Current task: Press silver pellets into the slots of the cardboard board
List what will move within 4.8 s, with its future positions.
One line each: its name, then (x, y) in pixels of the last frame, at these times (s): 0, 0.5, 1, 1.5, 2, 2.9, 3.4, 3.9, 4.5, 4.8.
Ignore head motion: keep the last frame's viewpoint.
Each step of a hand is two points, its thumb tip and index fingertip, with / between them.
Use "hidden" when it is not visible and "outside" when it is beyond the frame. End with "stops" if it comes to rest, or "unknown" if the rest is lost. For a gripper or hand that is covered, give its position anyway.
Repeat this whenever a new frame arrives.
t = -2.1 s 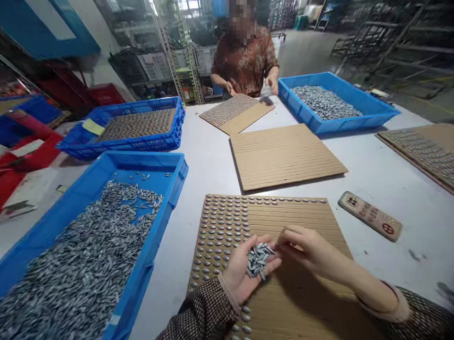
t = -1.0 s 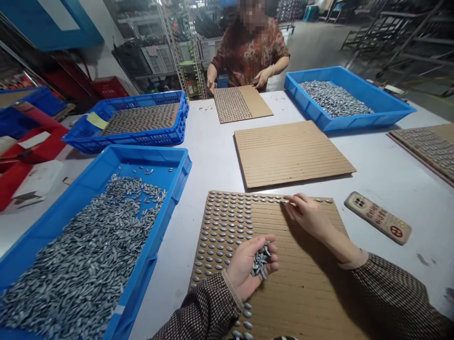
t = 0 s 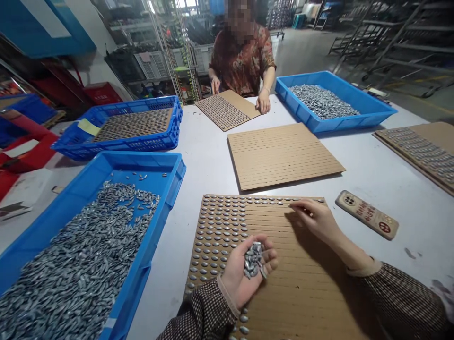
left hand: (254, 237)/(263, 238) (263, 244)/(271, 243) (260, 234)/(271, 235) (251, 230)/(263, 236) (260, 237)/(268, 238) (257, 234)/(269, 235) (257, 234)/(266, 234) (265, 239)/(273, 239) stops
right hand: (296, 208)/(291, 207) (291, 205)/(286, 206) (282, 225)/(273, 217) (294, 227)/(291, 224) (298, 204)/(294, 203) (299, 204)/(295, 205) (272, 247)/(261, 241) (288, 239)/(280, 238) (305, 202)/(301, 203) (306, 203)/(301, 204)

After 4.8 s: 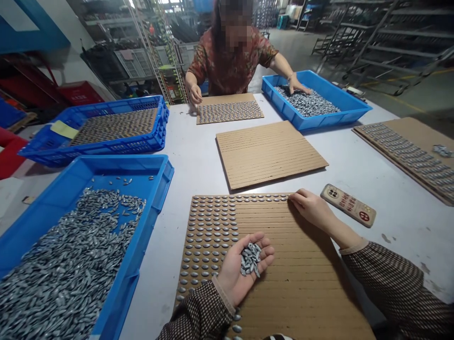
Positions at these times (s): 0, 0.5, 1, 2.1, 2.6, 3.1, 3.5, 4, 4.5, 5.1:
left hand: (254, 238)/(262, 237) (252, 237)/(261, 236) (252, 236)/(262, 235) (246, 237)/(252, 242) (248, 236)/(255, 239) (245, 232)/(257, 231) (247, 235)/(252, 235) (248, 236)/(256, 236) stops
right hand: (294, 200)/(289, 201) (294, 199)/(292, 203) (295, 200)/(291, 204) (308, 205)/(302, 201) (302, 200)/(296, 201) (292, 212)/(286, 206) (259, 247)/(246, 240) (287, 226)/(283, 226) (309, 200)/(305, 200) (310, 199)/(305, 200)

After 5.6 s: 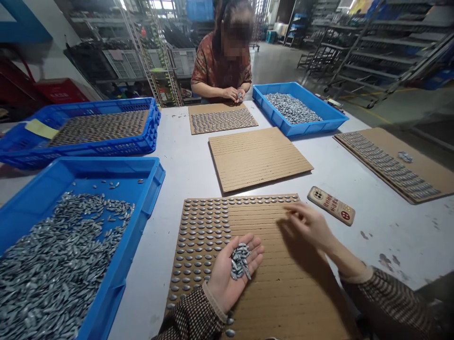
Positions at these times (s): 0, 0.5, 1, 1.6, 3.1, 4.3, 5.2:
handful of silver pellets: (240, 261) (236, 263) (231, 264) (230, 267) (227, 262) (233, 266) (233, 264)
left hand: (242, 238)/(253, 237) (239, 239)/(242, 241) (232, 238)/(238, 244) (233, 240)/(238, 245) (231, 241)/(231, 240) (238, 242)/(243, 248) (236, 244)/(243, 238)
right hand: (289, 214)/(283, 210) (250, 248)/(242, 249) (247, 245)/(235, 245) (243, 244)/(237, 244) (238, 221)/(233, 219) (255, 246)/(242, 247) (243, 211)/(239, 213)

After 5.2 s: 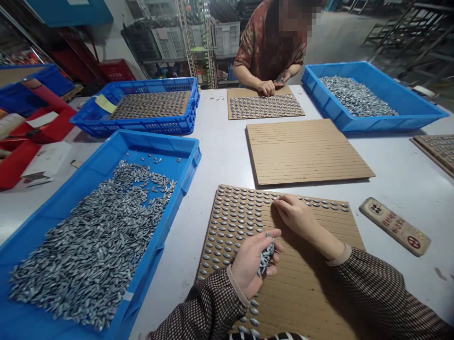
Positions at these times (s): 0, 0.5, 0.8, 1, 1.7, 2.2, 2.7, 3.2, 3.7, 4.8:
handful of silver pellets: (266, 257) (272, 262) (270, 262) (271, 265) (274, 266) (273, 263) (268, 255) (273, 262) (264, 248) (275, 254)
left hand: (273, 239)/(278, 233) (281, 240)/(282, 254) (280, 238)/(282, 249) (280, 243)/(283, 252) (289, 254)/(289, 253) (291, 253)/(289, 251) (289, 250)/(282, 246) (286, 242)/(282, 244) (262, 223)/(269, 228) (281, 235)/(282, 237)
right hand: (279, 205)/(273, 206) (284, 245)/(273, 242) (285, 245)/(273, 238) (285, 250)/(274, 242) (287, 240)/(284, 245) (288, 207)/(281, 208) (290, 208)/(283, 206) (293, 248)/(286, 246) (306, 212)/(300, 210) (297, 220)/(291, 215)

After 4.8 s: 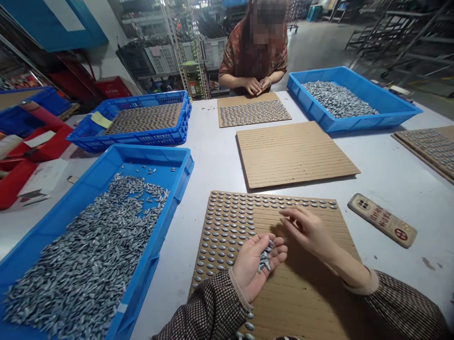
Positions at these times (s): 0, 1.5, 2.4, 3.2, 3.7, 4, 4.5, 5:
handful of silver pellets: (265, 256) (272, 260) (268, 253) (278, 260) (276, 262) (275, 257) (275, 261) (280, 263)
left hand: (270, 236)/(272, 238) (281, 244)/(277, 241) (283, 244)/(277, 242) (281, 241)/(281, 242) (287, 246)/(287, 242) (288, 246)/(282, 245) (287, 244)/(287, 245) (289, 255)/(300, 245)
right hand: (286, 221)/(280, 216) (297, 211)/(288, 211) (292, 238)/(288, 237) (306, 211)/(301, 211) (303, 208)/(299, 210) (303, 211)/(297, 207) (295, 250)/(284, 247) (302, 249)/(291, 248)

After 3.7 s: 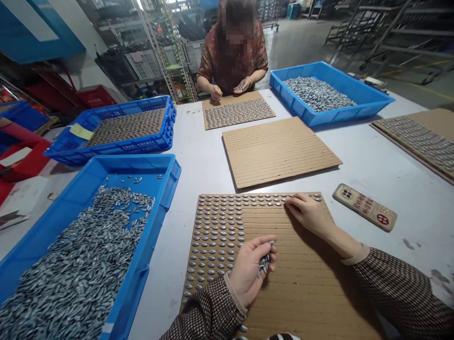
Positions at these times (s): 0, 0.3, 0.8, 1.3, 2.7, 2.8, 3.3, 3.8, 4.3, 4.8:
left hand: (273, 245)/(274, 240) (273, 245)/(270, 244) (272, 243)/(273, 244) (276, 254)/(286, 242) (271, 241)/(269, 245) (272, 241)/(272, 247) (276, 245)/(271, 250) (265, 240)/(266, 236) (270, 240)/(273, 238) (273, 241)/(272, 246)
right hand: (289, 204)/(286, 206) (289, 208)/(284, 204) (281, 248)/(271, 246) (288, 246)/(278, 246) (292, 226)/(285, 220) (288, 242)/(280, 240) (279, 251)/(278, 255) (311, 206)/(305, 206) (308, 205)/(301, 207) (295, 244)/(285, 238)

